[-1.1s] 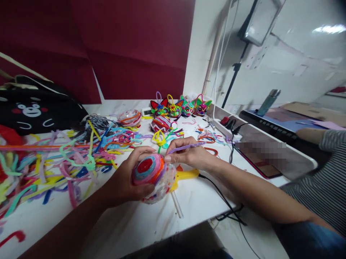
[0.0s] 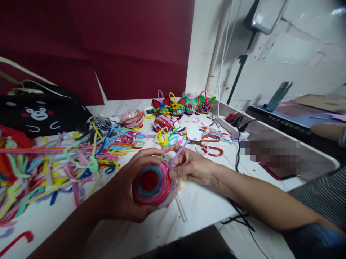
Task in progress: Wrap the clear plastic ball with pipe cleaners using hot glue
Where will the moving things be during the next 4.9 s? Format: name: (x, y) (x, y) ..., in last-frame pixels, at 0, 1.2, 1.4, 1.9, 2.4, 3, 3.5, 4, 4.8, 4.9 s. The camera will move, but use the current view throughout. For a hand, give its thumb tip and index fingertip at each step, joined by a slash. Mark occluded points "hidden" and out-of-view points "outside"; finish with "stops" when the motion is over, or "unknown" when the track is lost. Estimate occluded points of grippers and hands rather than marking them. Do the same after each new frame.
clear plastic ball partly wrapped in pipe cleaners: (155, 183) (157, 168) (159, 162) (162, 156) (165, 162) (171, 158) (177, 157) (175, 157) (173, 154) (172, 153)
light purple pipe cleaner: (176, 156) (177, 152) (178, 149) (183, 140) (184, 140) (187, 134) (190, 131) (187, 132) (182, 134) (182, 134)
left hand: (156, 201)/(163, 166) (159, 177)/(160, 153) (160, 175)/(157, 146) (160, 173)/(154, 144) (162, 177)/(162, 149) (162, 172)/(166, 145) (166, 172)/(176, 143) (168, 171)/(169, 144) (174, 162)/(167, 141) (176, 161)/(169, 140)
right hand: (171, 179)/(163, 153) (166, 170)/(172, 153) (169, 163)/(174, 149) (173, 149)/(178, 141) (176, 153)/(177, 142) (183, 146)/(182, 135) (185, 144)/(183, 133) (180, 138)/(184, 138) (177, 160)/(176, 137) (177, 158)/(178, 136)

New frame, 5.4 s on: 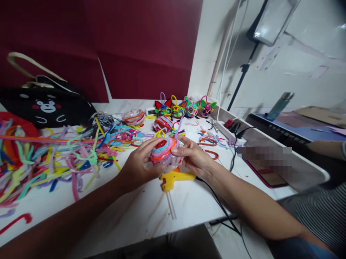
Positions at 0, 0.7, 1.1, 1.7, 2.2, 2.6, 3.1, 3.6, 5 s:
clear plastic ball partly wrapped in pipe cleaners: (165, 155) (167, 154) (167, 154) (171, 154) (167, 152) (166, 149) (163, 144) (147, 129) (147, 128)
yellow hot glue gun: (173, 178) (173, 178) (173, 178) (173, 178) (173, 178) (173, 178) (173, 178) (169, 176) (171, 165)
left hand: (169, 166)/(165, 141) (164, 164)/(165, 140) (163, 164)/(166, 141) (165, 158)/(179, 149) (161, 152)/(169, 144) (159, 148)/(168, 140) (157, 155)/(163, 133) (147, 142)/(147, 116) (150, 144)/(149, 117)
right hand: (170, 153)/(172, 138) (173, 152)/(172, 136) (174, 151)/(171, 134) (176, 146)/(177, 135) (174, 140)/(172, 140) (168, 153)/(170, 134) (173, 142)/(173, 129) (186, 181)/(175, 174) (169, 170)/(164, 164)

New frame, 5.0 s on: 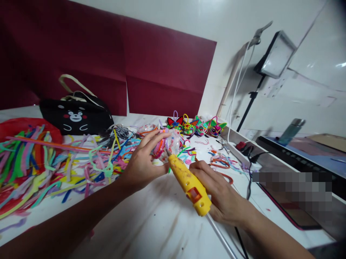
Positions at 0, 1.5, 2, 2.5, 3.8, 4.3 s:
yellow hot glue gun: (190, 186) (191, 185) (190, 187) (193, 185) (191, 187) (208, 190)
left hand: (170, 161)/(171, 135) (169, 163)/(173, 140) (169, 164)/(172, 137) (170, 163)/(173, 138) (169, 164)/(173, 137) (162, 156)/(166, 132)
right hand: (191, 192)/(185, 185) (191, 194)/(188, 186) (192, 194)/(188, 192) (190, 194)/(189, 187) (189, 197)/(189, 192) (208, 205)/(204, 199)

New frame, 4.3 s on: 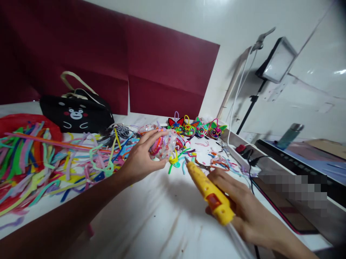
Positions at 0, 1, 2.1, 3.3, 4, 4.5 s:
clear plastic ball partly wrapped in pipe cleaners: (164, 145) (167, 180) (170, 187) (169, 189) stops
light purple pipe cleaner: hidden (174, 159) (176, 164) (176, 165) stops
yellow hot glue gun: (210, 193) (193, 216) stops
left hand: (164, 157)/(168, 133) (156, 194)/(176, 175) (163, 199)/(178, 175) (168, 192)/(175, 176) (169, 198)/(175, 177) (166, 197)/(176, 175)
right hand: (208, 208)/(205, 202) (179, 183)/(180, 179) (178, 195)/(177, 182) (174, 197)/(176, 184) (177, 196)/(177, 185) (176, 197)/(176, 188)

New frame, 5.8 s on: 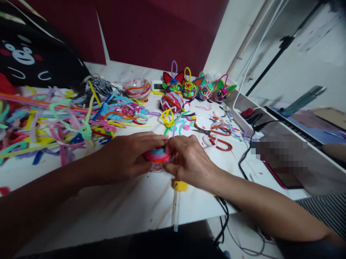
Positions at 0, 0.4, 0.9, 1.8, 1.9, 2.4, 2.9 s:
left hand: (157, 160)/(167, 146) (157, 161)/(164, 146) (158, 160)/(167, 145) (157, 160)/(164, 142) (156, 160)/(163, 141) (156, 162)/(165, 145) (155, 165)/(165, 144)
right hand: (167, 163)/(167, 156) (164, 163)/(167, 154) (155, 169)/(164, 153) (170, 162)/(167, 156) (169, 163)/(167, 155) (167, 164)/(167, 155) (164, 164)/(165, 155)

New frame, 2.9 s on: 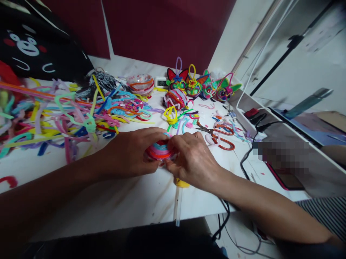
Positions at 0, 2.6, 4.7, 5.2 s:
clear plastic ball partly wrapped in pipe cleaners: (161, 151) (156, 131) (156, 126) (157, 127)
light purple pipe cleaner: (178, 129) (154, 113) (161, 116) (163, 119)
yellow hot glue gun: (183, 182) (189, 172) hidden (191, 183)
left hand: (158, 160)/(168, 141) (149, 118)/(155, 112) (167, 151)/(156, 103) (167, 154)/(158, 104)
right hand: (167, 160)/(168, 151) (203, 183)/(190, 176) unknown

